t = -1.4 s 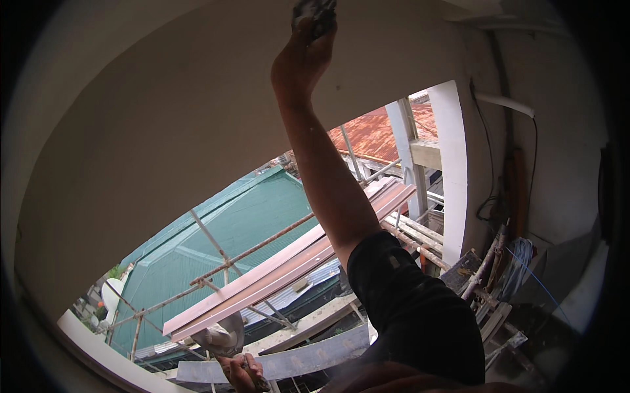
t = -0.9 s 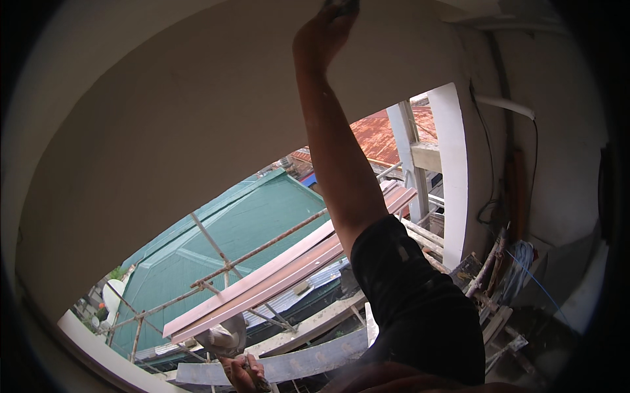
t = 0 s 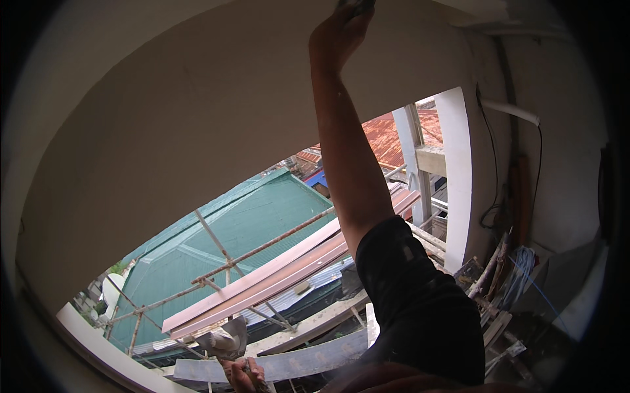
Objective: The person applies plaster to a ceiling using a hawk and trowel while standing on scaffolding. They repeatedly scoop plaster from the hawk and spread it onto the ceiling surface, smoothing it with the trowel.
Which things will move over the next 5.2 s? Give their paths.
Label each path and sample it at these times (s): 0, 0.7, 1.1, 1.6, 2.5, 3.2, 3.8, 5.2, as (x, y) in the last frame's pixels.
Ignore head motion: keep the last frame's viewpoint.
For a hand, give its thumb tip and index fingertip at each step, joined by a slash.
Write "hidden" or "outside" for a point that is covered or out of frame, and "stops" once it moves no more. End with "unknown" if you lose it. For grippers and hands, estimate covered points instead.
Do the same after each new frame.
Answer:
putty knife with yellow handle: (232, 352) (227, 361) (219, 376) (225, 379) (255, 366) (225, 381) (267, 337) (224, 328)
flat rectangular metal scraper blade: (356, 6) (283, 12) (216, 32) (145, 71) (66, 135) (41, 206) (306, 296) (186, 40)
left hand: (237, 358)/(245, 364) (232, 367)/(242, 372) (226, 379)/(236, 386) (228, 387)/(219, 374) (252, 377)/(255, 360) (225, 391)/(230, 377) (250, 342)/(264, 313) (216, 338)/(231, 312)
right hand: (351, 4)/outside (272, 3)/outside (203, 27)/outside (136, 64)/(164, 19) (62, 132)/(71, 89) (58, 223)/(53, 204) (314, 286)/(295, 283) (171, 48)/outside

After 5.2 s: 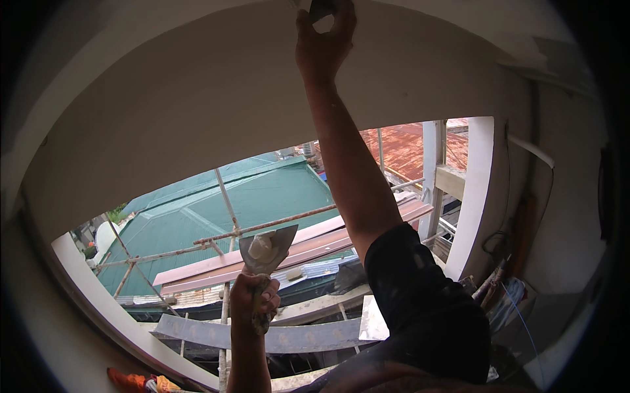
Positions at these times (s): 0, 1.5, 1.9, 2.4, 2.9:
putty knife with yellow handle: (264, 268) (189, 313) (198, 330) (263, 350) (292, 386)
flat rectangular metal scraper blade: (321, 10) (130, 89) (178, 225) (268, 289) (298, 342)
left hand: (254, 277)/(273, 254) (182, 324)/(185, 297) (194, 344)/(183, 311) (266, 364)/(251, 339) (304, 392)/(271, 380)
right hand: (305, 10)/outside (120, 108)/(127, 76) (192, 243)/(186, 230) (268, 297)/(254, 295) (308, 342)/(299, 341)

